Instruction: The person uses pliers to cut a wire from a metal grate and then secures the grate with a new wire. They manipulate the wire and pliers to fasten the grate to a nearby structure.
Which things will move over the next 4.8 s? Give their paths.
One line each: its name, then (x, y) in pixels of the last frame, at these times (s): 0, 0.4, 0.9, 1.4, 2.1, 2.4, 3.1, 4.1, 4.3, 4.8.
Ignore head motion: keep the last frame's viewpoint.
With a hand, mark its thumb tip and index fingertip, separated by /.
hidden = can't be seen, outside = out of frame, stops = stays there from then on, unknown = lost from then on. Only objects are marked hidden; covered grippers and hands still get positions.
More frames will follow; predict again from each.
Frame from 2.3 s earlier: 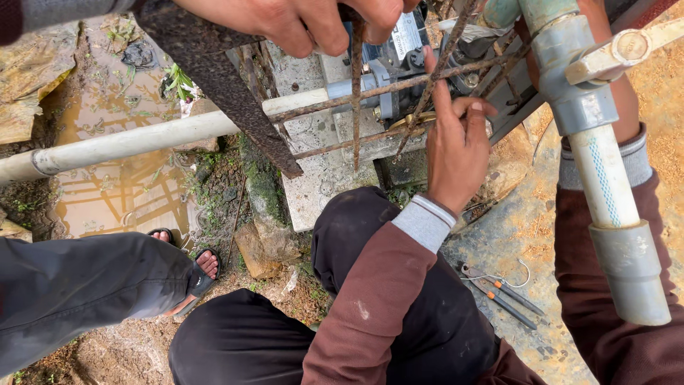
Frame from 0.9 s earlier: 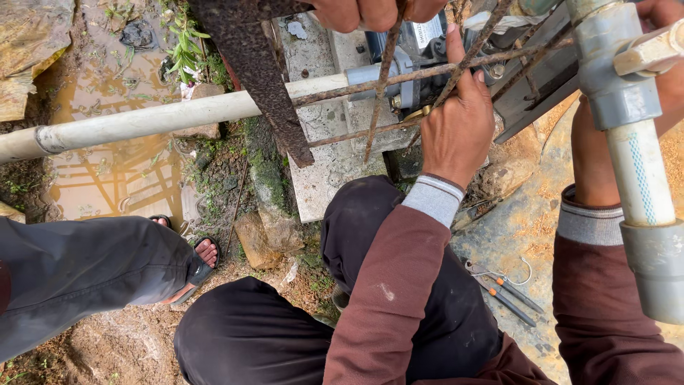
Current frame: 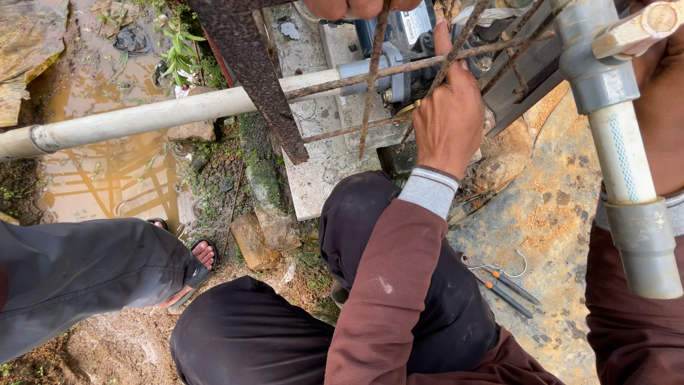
left hand: (471, 72)/(462, 74) (473, 69)/(464, 77) (482, 65)/(465, 22) (378, 128)/(391, 115) (423, 153)/(408, 153) (409, 124)/(395, 125) (415, 115)/(409, 109) (420, 113)/(403, 106) stops
right hand: (606, 47)/(611, 33) (628, 45)/(626, 42) (633, 52)/(610, 84) (525, 122)/(525, 129) (441, 121)/(434, 129) (453, 133)/(454, 139) (469, 89)/(496, 84) (465, 93)/(480, 86) (491, 95)/(505, 86) (552, 111)/(542, 97)

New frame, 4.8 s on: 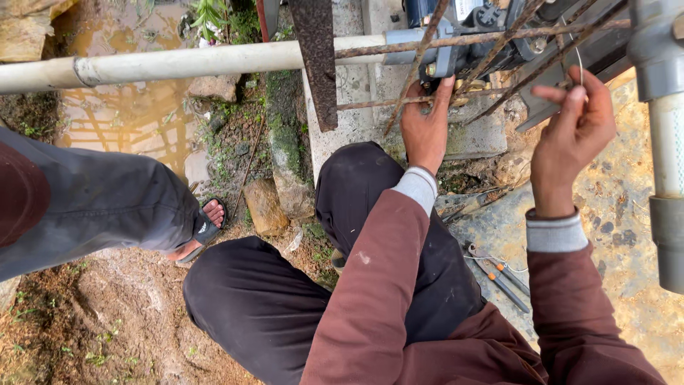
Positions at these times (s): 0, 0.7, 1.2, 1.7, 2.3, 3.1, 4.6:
thin tie wire: (578, 64) (566, 247) (563, 242) (502, 182) hidden hidden (545, 23)
left hand: (451, 77)/(428, 77) (447, 82)/(427, 81) (450, 85)/(436, 84) (470, 150)/(479, 123) (506, 90)/(514, 43) (511, 71)/(518, 30) (562, 53)/(565, 55)
right hand: (581, 86)/(572, 73) (672, 178)/(636, 197) (665, 179)/(640, 200) (535, 191)/(525, 183) (641, 126)/(634, 123) (543, 7)/outside (604, 43)/(595, 41)

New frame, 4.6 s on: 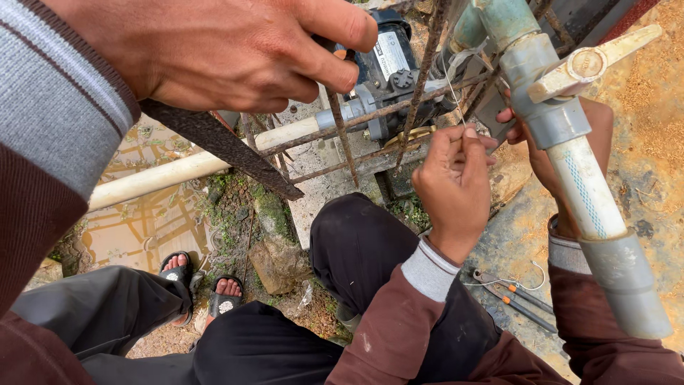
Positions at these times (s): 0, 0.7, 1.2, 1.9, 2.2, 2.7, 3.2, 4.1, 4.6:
thin tie wire: (454, 98) (469, 102) (479, 109) (473, 102) (476, 95) (477, 93) (478, 88) (477, 93) (474, 121)
left hand: (473, 131)/(478, 128) (491, 136)/(489, 120) (486, 131)/(484, 117) (498, 136)/(494, 143) (484, 121)/(493, 135) (460, 113)/(466, 127) (476, 116)/(498, 124) (485, 124)/(514, 135) (434, 176)/(434, 162)
right hand: (518, 105)/(510, 102) (486, 118)/(487, 99) (492, 125)/(494, 104) (488, 113)/(496, 102) (511, 111)/(497, 102) (516, 113)/(499, 103) (518, 104)/(505, 87) (504, 137)/(481, 145) (488, 307)/(495, 275)

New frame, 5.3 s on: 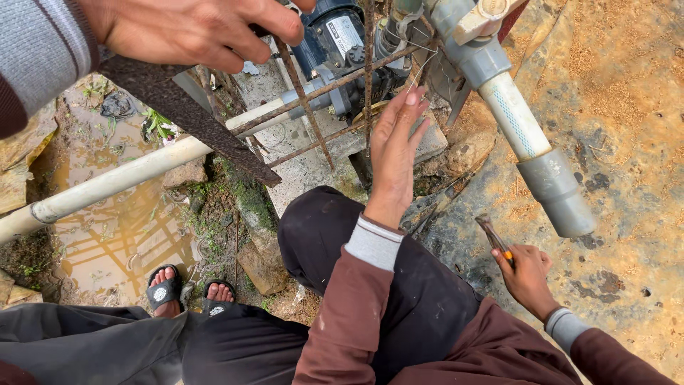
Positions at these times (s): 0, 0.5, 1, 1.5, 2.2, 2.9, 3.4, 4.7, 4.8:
pliers with black and orange handles: (504, 250) (527, 248) (529, 235) (459, 173) (435, 142) (438, 139) (429, 147) (432, 137) (434, 134)
left hand: (409, 100)/(417, 88) (410, 79)/(440, 71) (410, 84)/(441, 77) (458, 177)/(437, 150) (438, 170)/(423, 138) (448, 175)/(437, 139) (436, 172)/(429, 157) (461, 170)/(436, 126) (460, 170)/(435, 126)
right hand: (492, 252)/(497, 253) (527, 245)/(533, 219) (534, 252)/(530, 230) (462, 172)/(459, 145) (443, 127)/(437, 109) (456, 114)/(448, 103) (520, 144)/(465, 143) (475, 161)/(439, 141) (478, 161)/(446, 141)

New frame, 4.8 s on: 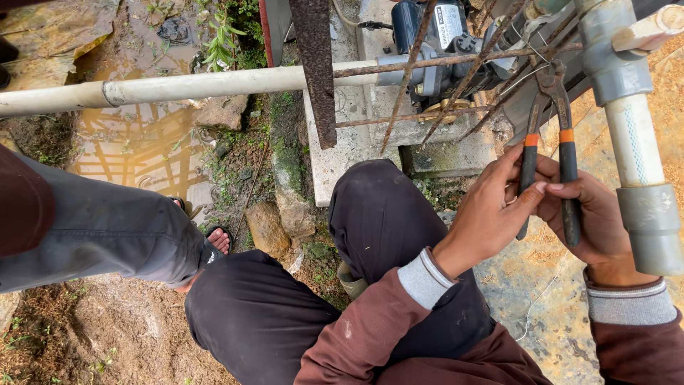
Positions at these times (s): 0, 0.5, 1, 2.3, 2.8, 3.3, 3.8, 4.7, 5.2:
pliers with black and orange handles: (549, 138) (547, 140) (551, 147) (547, 144) (551, 148) (557, 145) (548, 149) (557, 148) (562, 146)
left hand: (540, 187)/(524, 140) (530, 188)/(527, 139) (540, 197)/(524, 146) (572, 135)/(570, 146) (583, 147)/(572, 144) (575, 152)/(583, 148) (568, 147)/(562, 154) (572, 156)/(578, 135) (566, 149)/(586, 137)
right hand: (555, 185)/(520, 160) (549, 189)/(518, 159) (555, 190)/(520, 162) (567, 198)/(515, 178) (537, 205)/(558, 184) (571, 203)/(539, 185) (574, 207)/(533, 187) (587, 194)/(547, 180) (558, 198)/(561, 187)

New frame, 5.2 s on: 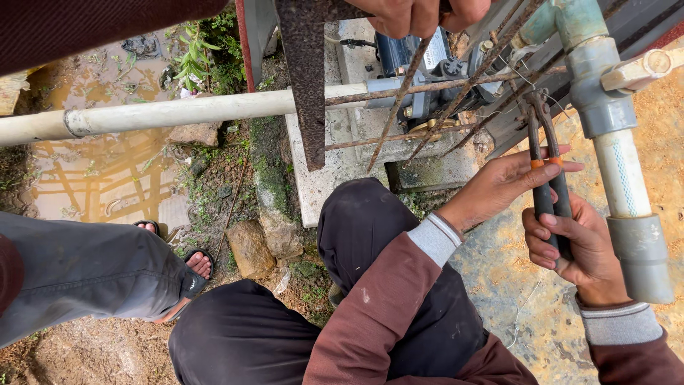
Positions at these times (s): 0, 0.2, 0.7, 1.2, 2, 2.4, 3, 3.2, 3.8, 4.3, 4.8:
pliers with black and orange handles: (546, 164) (550, 163) (547, 164) (549, 164) (543, 171) (544, 214) (551, 191) (533, 172) (536, 164) (541, 160) (534, 158)
left hand: (550, 168)/(568, 154) (551, 170)/(571, 156) (545, 168)/(565, 160) (547, 171)/(565, 161) (524, 163)/(521, 159) (554, 109)/(518, 101) (521, 104)/(534, 98) (513, 113)/(522, 105) (507, 123)/(520, 116) (505, 123)/(514, 112) (505, 122)/(514, 110)
right hand: (545, 216)/(546, 204) (550, 219)/(558, 207) (562, 190)/(536, 197) (556, 187)/(530, 195) (567, 193)/(520, 185) (558, 233)/(522, 222) (570, 213)/(520, 198) (557, 198)/(509, 186) (562, 183)/(511, 184) (556, 167)/(528, 199) (530, 178)/(535, 207)

